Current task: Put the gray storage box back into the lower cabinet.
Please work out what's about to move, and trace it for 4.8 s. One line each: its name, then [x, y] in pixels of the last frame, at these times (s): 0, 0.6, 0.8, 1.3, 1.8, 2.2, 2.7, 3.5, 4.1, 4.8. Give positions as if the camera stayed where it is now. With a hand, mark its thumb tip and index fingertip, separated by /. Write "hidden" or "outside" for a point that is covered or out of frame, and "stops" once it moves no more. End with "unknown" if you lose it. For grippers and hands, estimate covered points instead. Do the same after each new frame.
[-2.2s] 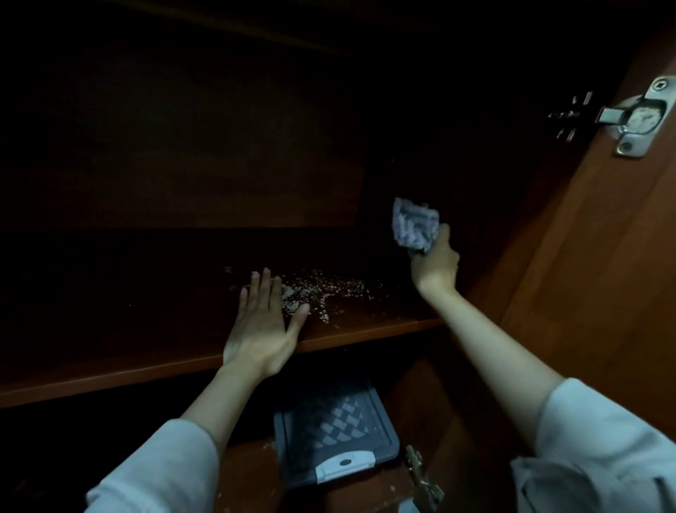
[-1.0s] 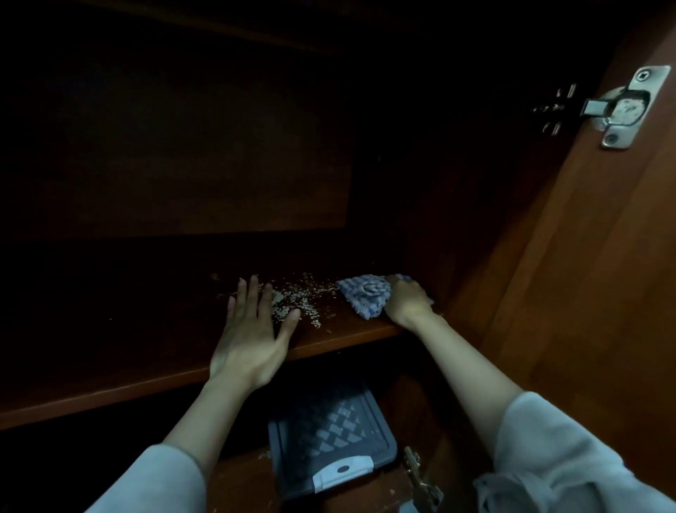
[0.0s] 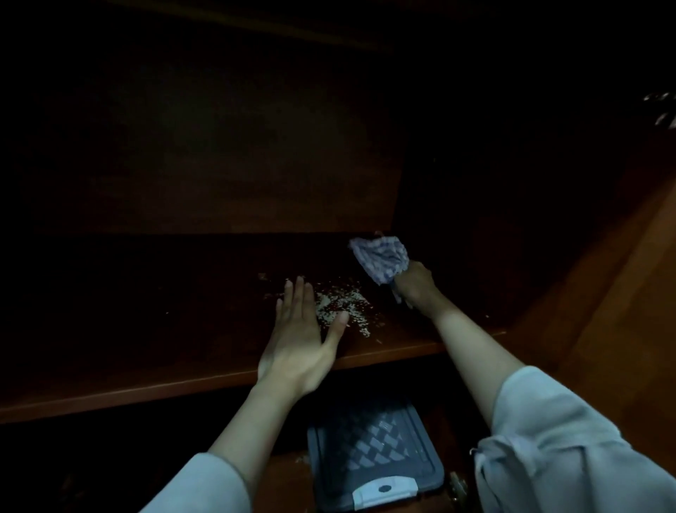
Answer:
blue and white checked cloth: [381, 259] [396, 243] [372, 253] [281, 266] [322, 238] [258, 278] [311, 289] [333, 244] [346, 262] [390, 251]
pile of white rice grains: [342, 307] [342, 307] [342, 307] [342, 307] [342, 307] [342, 307] [339, 315] [329, 311] stops
left hand: [345, 307]/[306, 275] [273, 302]/[238, 276] [266, 306]/[232, 279] [268, 307]/[232, 281] [268, 307]/[232, 281] [267, 305]/[231, 279] [265, 306]/[230, 280] [264, 306]/[230, 283] stops
right hand: [396, 271]/[395, 288] [408, 239]/[395, 239] [382, 254]/[377, 259] [287, 259]/[289, 282] [323, 227]/[326, 247] [265, 277]/[253, 279] [324, 270]/[311, 280] [346, 235]/[327, 236] [356, 264]/[356, 261] [393, 243]/[390, 252]

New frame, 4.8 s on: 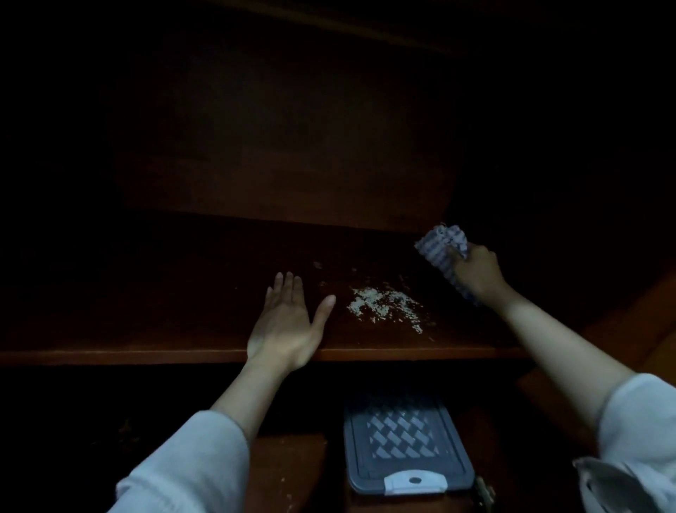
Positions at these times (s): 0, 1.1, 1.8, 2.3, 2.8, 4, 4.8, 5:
blue and white checked cloth: [445, 254] [412, 233] [356, 312] outside outside [379, 451] [440, 304] [419, 291]
pink dustpan: hidden hidden hidden outside outside outside [332, 476] [356, 460]
left hand: [330, 294]/[295, 272] [329, 295]/[296, 274] [279, 362]/[276, 315] outside outside outside unknown
right hand: [449, 247]/[444, 256] [431, 215]/[421, 224] [381, 285]/[359, 292] [189, 495]/[170, 502] outside [385, 434]/[366, 423] [447, 312]/[443, 307] [422, 295]/[418, 292]

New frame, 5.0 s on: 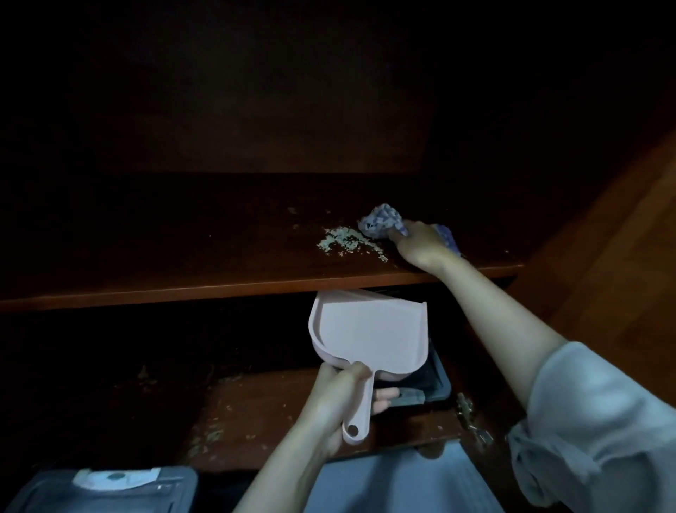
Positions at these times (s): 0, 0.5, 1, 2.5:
blue and white checked cloth: [387, 223] [361, 244] [362, 235] [340, 259]
pink dustpan: [316, 367] [364, 342] [363, 337] [345, 334]
pile of white rice grains: [348, 241] [333, 252] [344, 261] [332, 320]
right hand: [388, 226]/[387, 226] [371, 242]/[366, 247] [368, 237]/[362, 235] [354, 246]/[356, 269]

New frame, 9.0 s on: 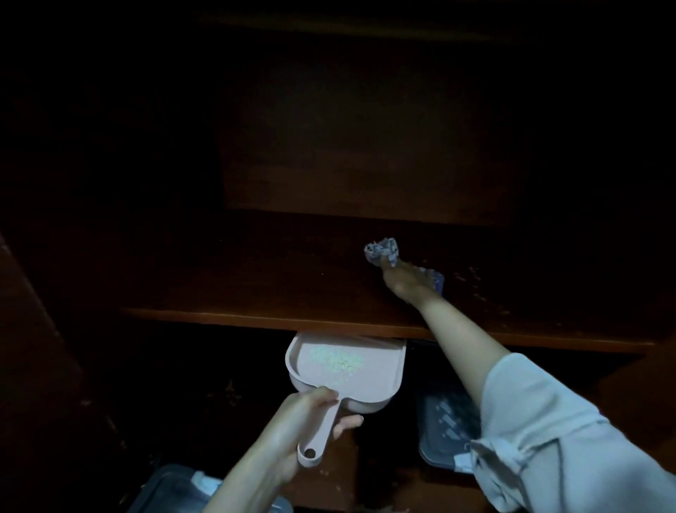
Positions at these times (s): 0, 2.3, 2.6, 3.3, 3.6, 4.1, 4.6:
blue and white checked cloth: [389, 257] [419, 321] [513, 429] outside outside outside outside
pink dustpan: hidden hidden [416, 457] outside outside outside outside
pile of white rice grains: hidden hidden [410, 447] outside outside outside outside
right hand: [384, 255]/[389, 257] [430, 276]/[406, 302] [519, 374]/[487, 378] outside outside outside outside

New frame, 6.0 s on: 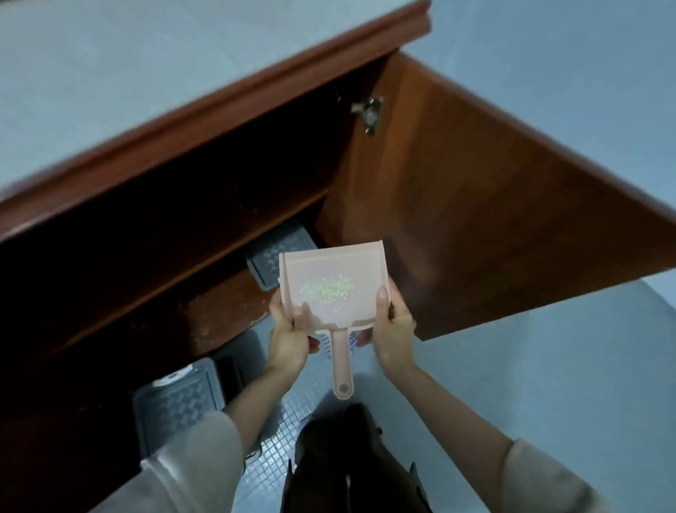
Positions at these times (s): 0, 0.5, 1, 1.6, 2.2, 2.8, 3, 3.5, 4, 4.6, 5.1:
pink dustpan: [335, 291] [448, 346] outside outside outside [601, 185] [549, 212] [491, 255] [472, 263] [467, 261] [478, 240]
pile of white rice grains: [327, 289] [438, 338] outside outside outside [597, 189] [546, 214] [488, 256] hidden hidden hidden
left hand: [306, 301]/[287, 284] [391, 330]/[383, 284] [669, 410]/[661, 352] outside outside [605, 210]/[572, 206] [548, 237]/[522, 236] [484, 274]/[475, 269] [465, 276]/[460, 276] [456, 269]/[446, 274] [478, 260]/[459, 253]
right hand: [376, 287]/[376, 272] [532, 377]/[514, 352] outside outside outside [631, 160]/[607, 169] [573, 186]/[557, 192] [497, 224]/[498, 240] [467, 230]/[483, 244] [468, 234]/[482, 242] [492, 217]/[482, 223]

